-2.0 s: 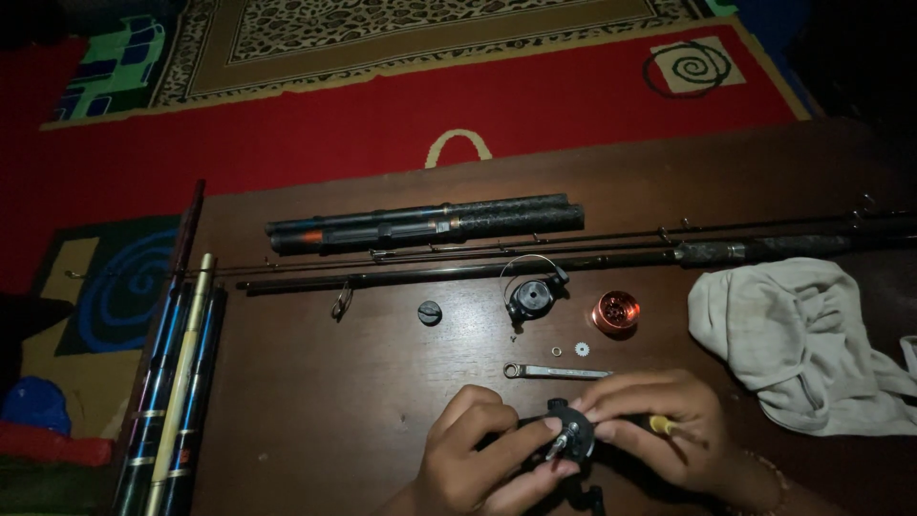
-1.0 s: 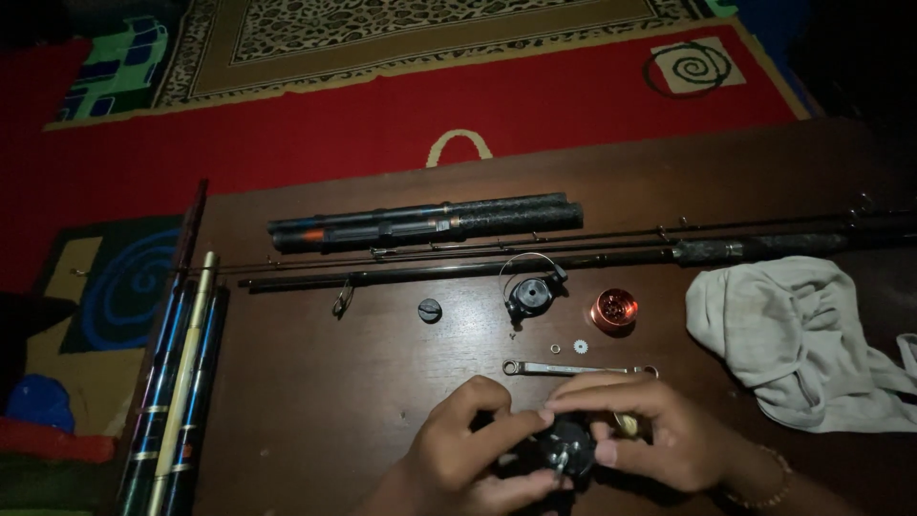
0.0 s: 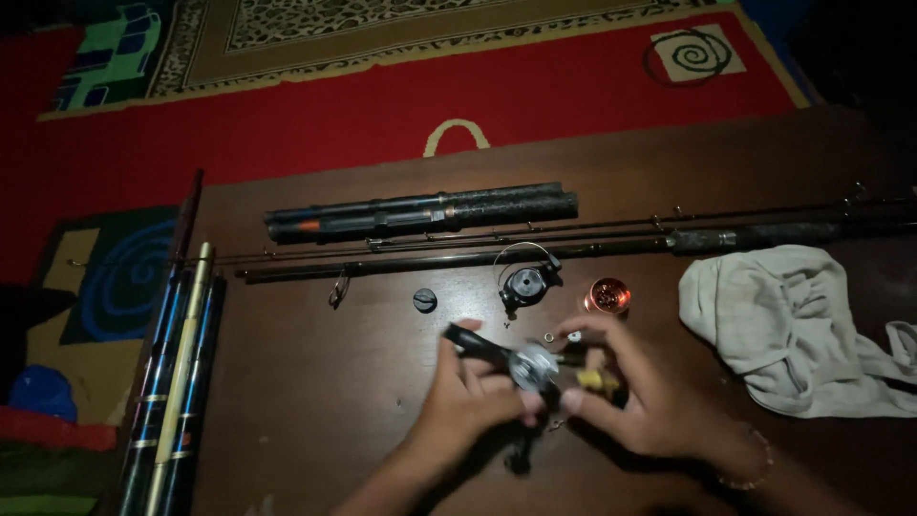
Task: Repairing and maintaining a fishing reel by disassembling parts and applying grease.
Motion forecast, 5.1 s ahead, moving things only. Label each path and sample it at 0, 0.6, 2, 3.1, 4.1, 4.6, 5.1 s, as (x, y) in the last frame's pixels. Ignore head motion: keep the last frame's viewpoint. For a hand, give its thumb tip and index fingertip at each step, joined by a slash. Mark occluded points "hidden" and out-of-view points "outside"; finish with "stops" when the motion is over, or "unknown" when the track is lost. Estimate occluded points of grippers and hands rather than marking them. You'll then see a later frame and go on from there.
black fishing reel body: (527, 367) (495, 364) (533, 403) (540, 410) (540, 411) (544, 414) (546, 418)
yellow and clear screwdriver: (596, 380) hidden (538, 361) stops
left hand: (526, 401)/(477, 321) (498, 399)/(447, 352) (535, 439)/(479, 383) (542, 446)/(484, 388) (543, 446)/(485, 390) (545, 448)/(487, 391) (543, 455)/(489, 389)
right hand: (574, 400)/(566, 329) (566, 398)/(541, 379) (585, 425)/(573, 405) (576, 436)/(569, 424) (579, 439)/(573, 427) (580, 441)/(576, 441) (584, 448)/(564, 401)

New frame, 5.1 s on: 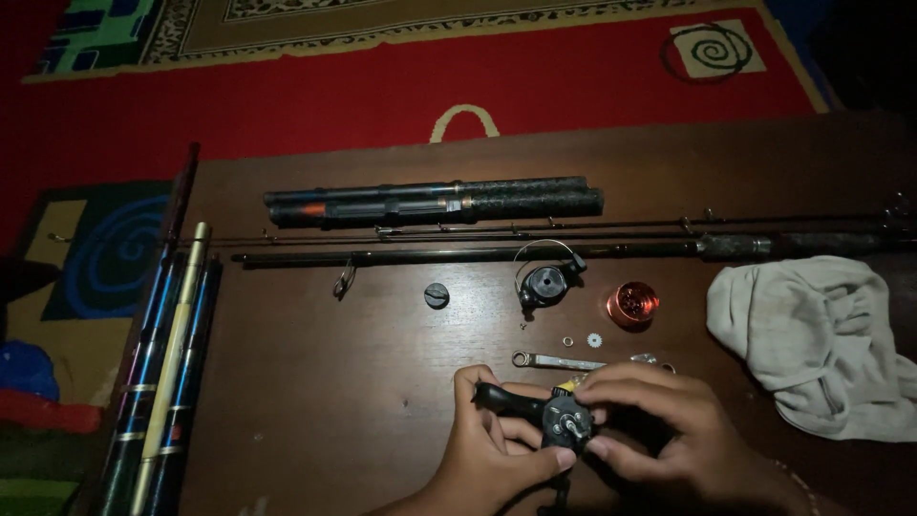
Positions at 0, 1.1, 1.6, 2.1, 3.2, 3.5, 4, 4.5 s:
black fishing reel body: (560, 421) (555, 420) (552, 416) (555, 416) (547, 403) (557, 413) (563, 422) (564, 425)
left hand: (556, 459)/(500, 388) (553, 456)/(498, 390) (549, 452)/(493, 384) (554, 455)/(494, 393) (545, 440)/(492, 382) (552, 452)/(503, 384) (556, 460)/(511, 387) (560, 463)/(515, 392)
right hand: (601, 454)/(583, 405) (587, 445)/(600, 432) (579, 441)/(595, 423) (583, 442)/(592, 431) (618, 414)/(598, 407) (619, 416)/(596, 419) (603, 448)/(588, 407) (603, 445)/(594, 421)

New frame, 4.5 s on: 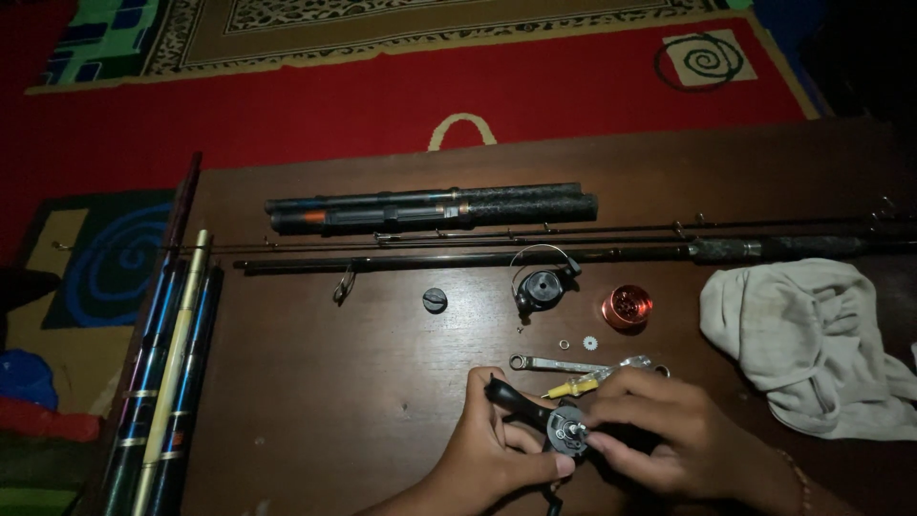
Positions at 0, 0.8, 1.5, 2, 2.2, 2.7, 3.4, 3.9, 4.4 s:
left hand: (558, 466)/(513, 396) (560, 465)/(514, 394) (557, 465)/(511, 392) (558, 471)/(514, 396) (557, 473)/(513, 400) (557, 472)/(516, 400) (553, 479)/(532, 385) (554, 475)/(540, 398) (550, 464)/(533, 390)
right hand: (600, 448)/(591, 424) (594, 459)/(596, 441) (598, 454)/(589, 443) (595, 450)/(592, 450) (596, 448)/(597, 446) (596, 443)/(596, 444) (595, 445)/(598, 441) (597, 446)/(595, 438) (613, 434)/(598, 408)

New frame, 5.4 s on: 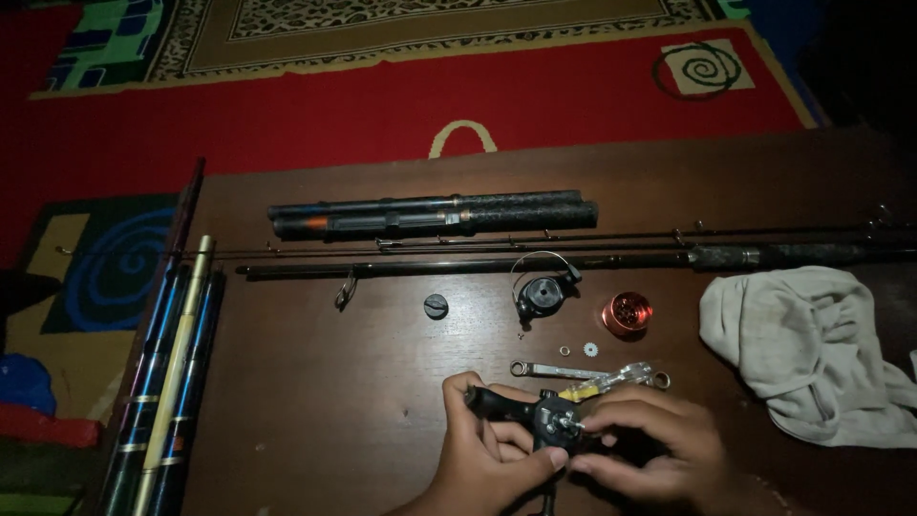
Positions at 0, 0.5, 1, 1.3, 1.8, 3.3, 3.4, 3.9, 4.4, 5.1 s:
black fishing reel body: (552, 421) (550, 422) (549, 420) (548, 421) (547, 419) (553, 428) (551, 428) (554, 436) (558, 441) (556, 434)
left hand: (549, 456)/(492, 389) (552, 458)/(489, 398) (548, 452)/(484, 400) (550, 452)/(488, 401) (547, 450)/(484, 400) (546, 470)/(496, 391) (545, 471)/(493, 388) (555, 479)/(496, 394) (554, 484)/(499, 393) (549, 469)/(502, 380)
right hand: (582, 470)/(588, 425) (559, 462)/(579, 435) (559, 457)/(579, 426) (569, 459)/(577, 422) (562, 458)/(575, 427) (581, 458)/(575, 411) (579, 460)/(573, 414) (590, 464)/(574, 414) (590, 473)/(573, 434) (591, 469)/(578, 441)

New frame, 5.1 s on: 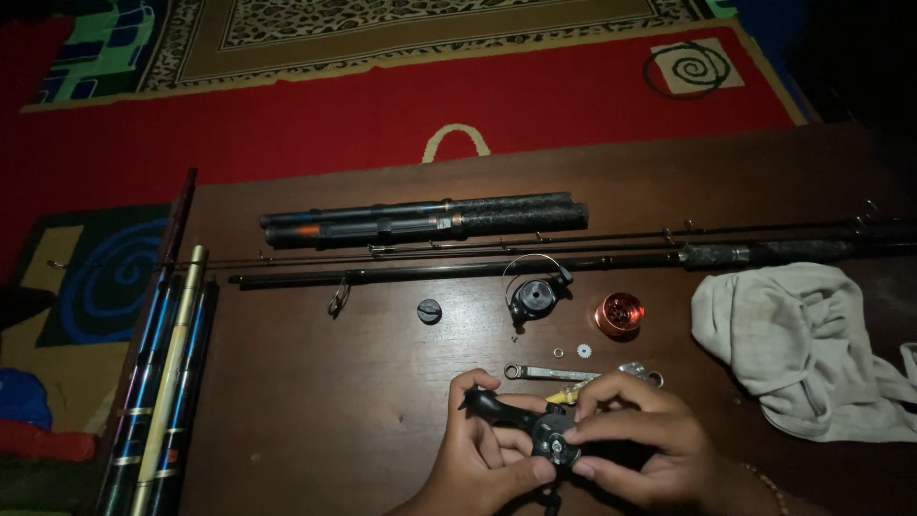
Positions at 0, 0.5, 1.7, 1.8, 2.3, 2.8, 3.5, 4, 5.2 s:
left hand: (544, 471)/(496, 383) (541, 465)/(496, 380) (539, 476)/(497, 372) (539, 475)/(499, 375) (533, 461)/(501, 374) (534, 460)/(498, 388) (531, 459)/(484, 401) (530, 458)/(489, 397) (536, 467)/(485, 399)
right hand: (585, 470)/(571, 443) (581, 468)/(585, 443) (575, 468)/(586, 439) (574, 467)/(581, 432) (576, 466)/(572, 427) (575, 464)/(569, 430) (577, 461)/(564, 417) (581, 454)/(564, 425) (567, 439)/(573, 427)

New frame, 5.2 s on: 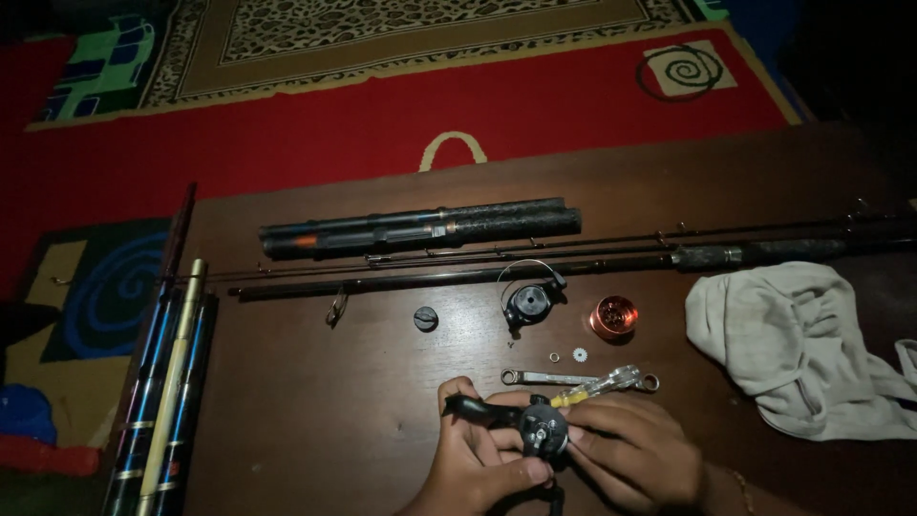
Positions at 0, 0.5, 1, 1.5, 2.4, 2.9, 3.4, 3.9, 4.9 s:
black fishing reel body: (539, 429) (540, 431) (546, 440) (543, 433) (541, 430) (543, 440) (543, 446) (538, 429) (537, 430)
right hand: (565, 442)/(570, 430) (570, 459)/(578, 429) (582, 453)/(571, 426) (574, 453)/(587, 436) (571, 459)/(569, 416) (578, 457)/(571, 437) (576, 458)/(576, 453) (574, 450)/(575, 423) (572, 458)/(567, 427)

